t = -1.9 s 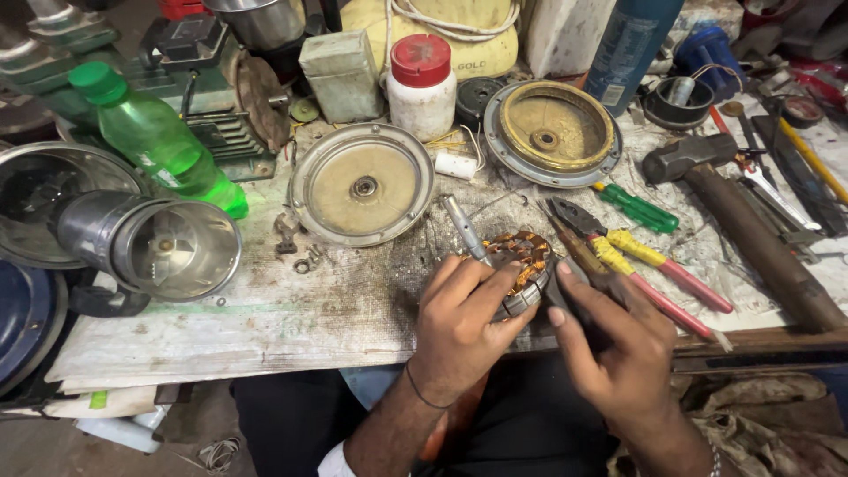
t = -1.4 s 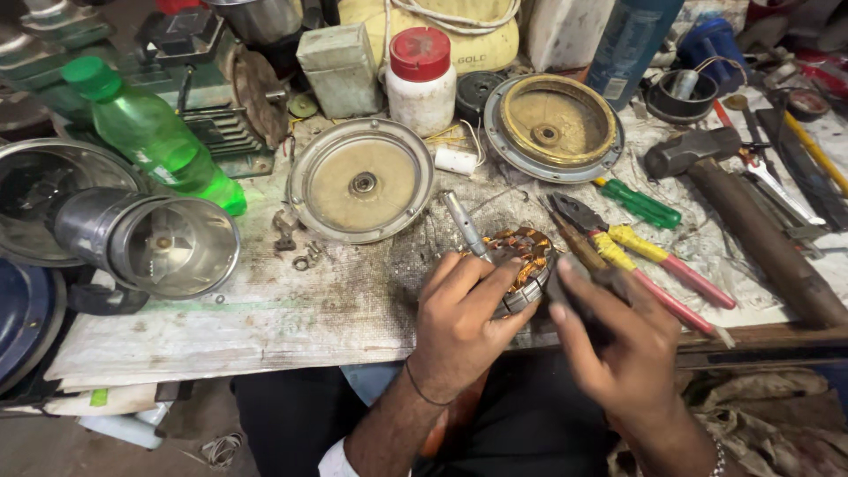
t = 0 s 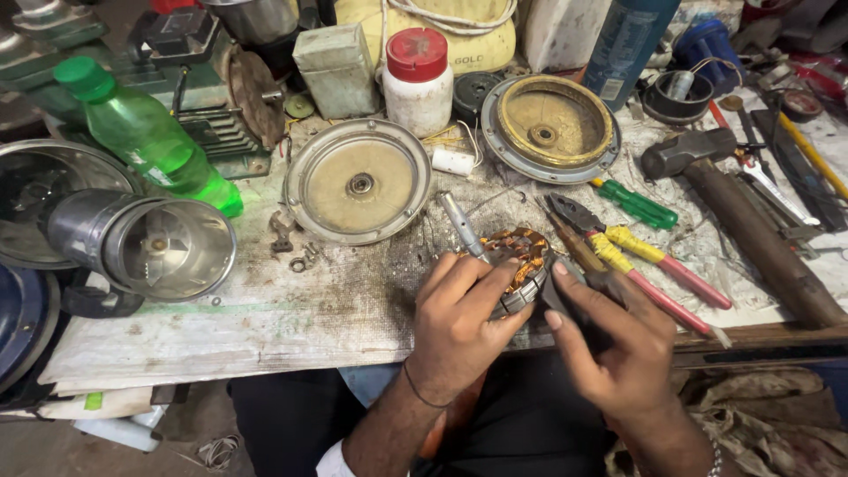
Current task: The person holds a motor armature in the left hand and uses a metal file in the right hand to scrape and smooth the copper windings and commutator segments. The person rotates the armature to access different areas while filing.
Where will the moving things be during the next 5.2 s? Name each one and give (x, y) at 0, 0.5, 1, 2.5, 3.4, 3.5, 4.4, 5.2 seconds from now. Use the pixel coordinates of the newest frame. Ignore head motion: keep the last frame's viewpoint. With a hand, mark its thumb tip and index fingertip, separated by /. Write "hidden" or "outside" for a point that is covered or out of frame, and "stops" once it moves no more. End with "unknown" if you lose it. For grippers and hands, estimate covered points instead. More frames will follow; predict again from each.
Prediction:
folded grey sandpaper: (567, 294) (570, 294) (584, 278) (571, 284) (570, 283) (564, 302) stops
left hand: (527, 300)/(514, 260) (521, 314)/(516, 259) (518, 309)/(506, 264) (525, 300)/(521, 260) (523, 298)/(520, 258) (516, 304)/(518, 259) (513, 306)/(517, 260) (510, 307)/(518, 261)
right hand: (556, 313)/(565, 265) (553, 303)/(565, 259) (559, 294)/(576, 250) (553, 302)/(563, 260) (556, 300)/(565, 260) (547, 320)/(553, 269) (546, 323)/(548, 275) (543, 330)/(548, 280)

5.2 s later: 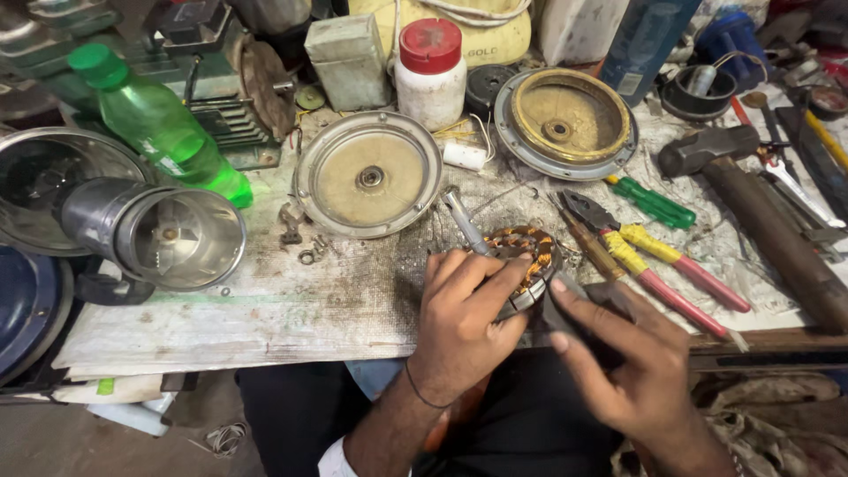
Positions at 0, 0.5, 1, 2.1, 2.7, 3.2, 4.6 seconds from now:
folded grey sandpaper: (572, 307) (572, 307) (564, 314) (566, 305) (579, 290) (575, 288) (575, 296)
right hand: (552, 329)/(559, 279) (551, 328)/(558, 278) (546, 334)/(549, 291) (551, 323)/(553, 286) (558, 313)/(564, 271) (550, 319)/(554, 280) (547, 311)/(560, 279)

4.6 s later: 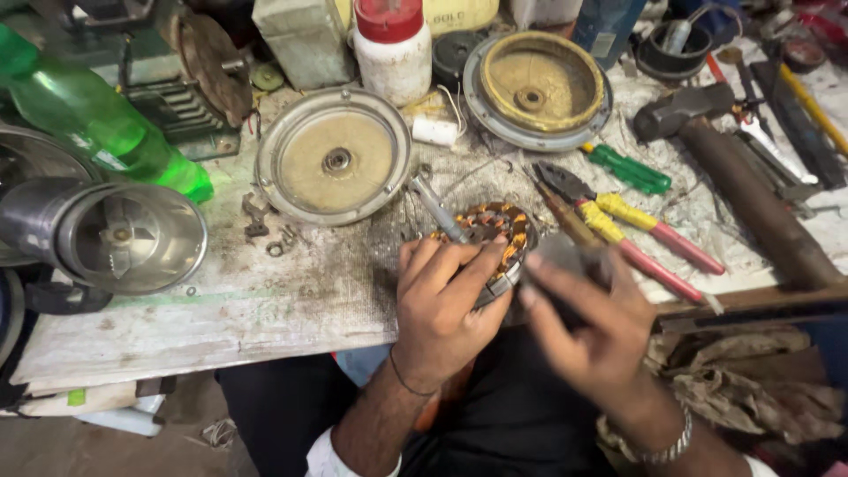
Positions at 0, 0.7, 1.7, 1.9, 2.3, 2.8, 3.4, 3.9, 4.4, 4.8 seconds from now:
folded grey sandpaper: (555, 269) (551, 279) (535, 295) (543, 288) (559, 258) (559, 274) (546, 300) (560, 277) (544, 287) (553, 274)
left hand: (506, 270)/(505, 236) (500, 272)/(501, 236) (496, 289)/(503, 238) (489, 289)/(500, 241) (509, 281)/(504, 246) (508, 279)/(505, 245) (496, 280)/(502, 240) (497, 293)/(507, 241) (490, 282)/(501, 236) (501, 281)/(506, 235)
right hand: (529, 286)/(539, 253) (525, 295)/(533, 261) (515, 306)/(523, 272) (521, 304)/(527, 270) (534, 282)/(542, 254) (535, 290)/(546, 243) (525, 311)/(535, 259) (536, 294)/(552, 249) (523, 305)/(540, 258) (527, 289)/(545, 239)

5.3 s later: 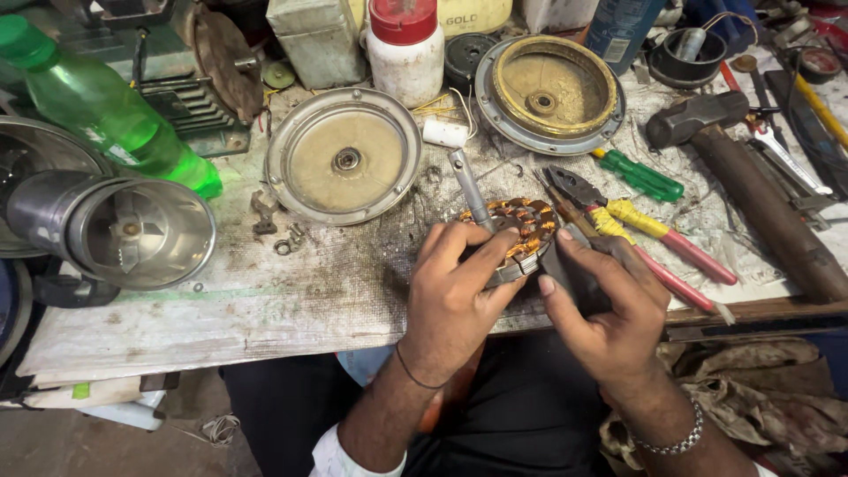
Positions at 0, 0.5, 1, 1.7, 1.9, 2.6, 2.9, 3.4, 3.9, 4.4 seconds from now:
copper-wound motor armature with shaft: (504, 238) (491, 245) (489, 244) (490, 246) (486, 245) (488, 245) (489, 245) (499, 237) (499, 238) (486, 248)
folded grey sandpaper: (571, 262) (544, 299) (544, 304) (560, 280) (564, 272) (552, 294) (556, 287) (569, 265) (561, 277) (570, 265)
left hand: (523, 278)/(514, 232) (495, 289)/(514, 237) (495, 286)/(511, 237) (503, 282)/(507, 240) (509, 282)/(506, 245) (510, 278)/(507, 241) (504, 280)/(511, 239) (514, 284)/(511, 240) (503, 283)/(507, 236) (513, 289)/(509, 245)
right hand: (547, 276)/(570, 235) (524, 313)/(539, 264) (525, 313)/(540, 263) (533, 301)/(552, 256) (537, 292)/(550, 247) (528, 309)/(544, 264) (528, 305)/(545, 262) (544, 281)/(562, 240) (539, 290)/(559, 242) (539, 281)/(552, 240)

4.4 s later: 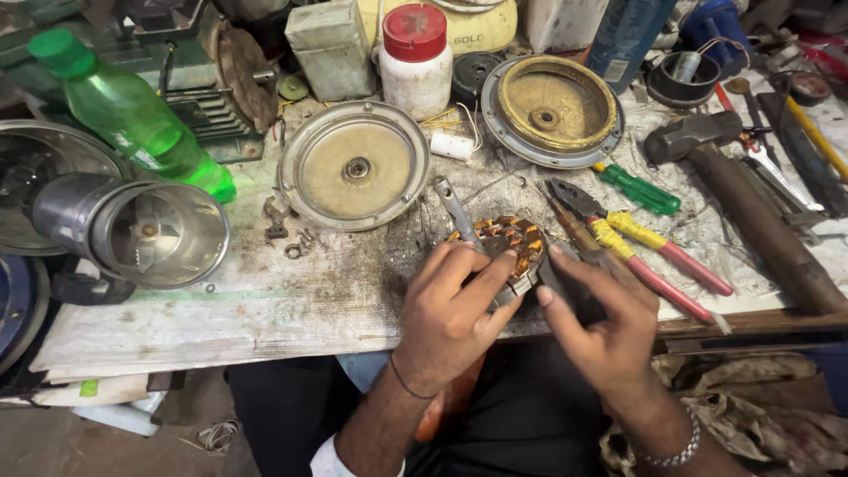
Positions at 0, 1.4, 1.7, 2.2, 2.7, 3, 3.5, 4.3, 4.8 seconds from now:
folded grey sandpaper: (571, 276) (549, 309) (549, 308) (554, 302) (544, 313) (551, 302) (550, 301) (571, 276) (571, 279)
left hand: (515, 298)/(512, 255) (509, 300)/(516, 257) (521, 294)/(514, 255) (507, 288)/(510, 244) (519, 288)/(508, 243) (503, 288)/(505, 239) (505, 287)/(507, 242) (520, 291)/(510, 243) (522, 291)/(503, 238)
right hand: (540, 291)/(554, 250) (525, 321)/(535, 286) (523, 324)/(535, 287) (531, 315)/(546, 280) (526, 330)/(535, 293) (528, 326)/(539, 289) (526, 328)/(538, 292) (536, 309)/(546, 281) (542, 306)/(553, 270)

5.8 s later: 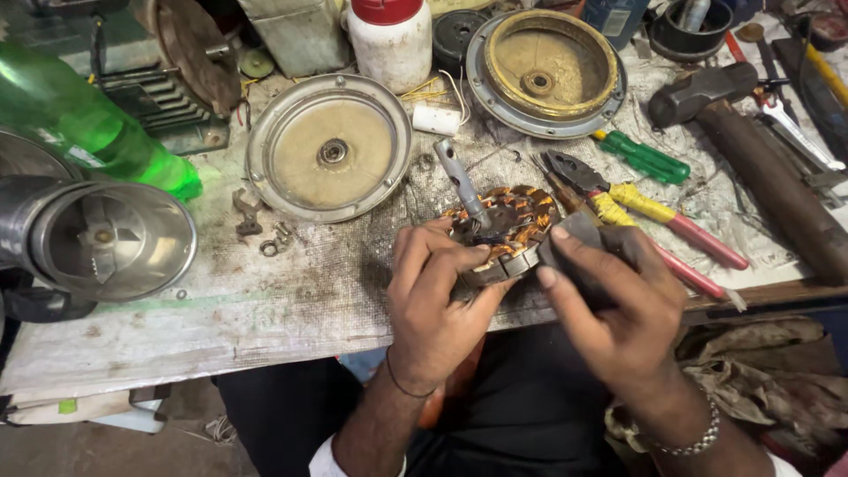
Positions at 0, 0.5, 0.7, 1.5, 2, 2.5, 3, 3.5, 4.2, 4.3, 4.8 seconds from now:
folded grey sandpaper: (578, 249) (564, 268) (556, 275) (558, 274) (550, 279) (552, 278) (552, 279) (556, 277) (542, 295) (565, 265) (563, 267)
left hand: (513, 271)/(482, 253) (508, 275)/(494, 262) (511, 270)/(499, 263) (503, 275)/(498, 261) (502, 269)/(492, 254) (500, 272)/(496, 259) (501, 272)/(498, 264) stops
right hand: (541, 277)/(558, 237) (538, 292)/(554, 250) (533, 298)/(544, 257) (538, 299)/(548, 262) (529, 303)/(539, 263) (532, 303)/(544, 263) (529, 306)/(541, 268) (535, 304)/(547, 268) (526, 314)/(537, 272) (535, 293)/(550, 254) (535, 293)/(549, 248)

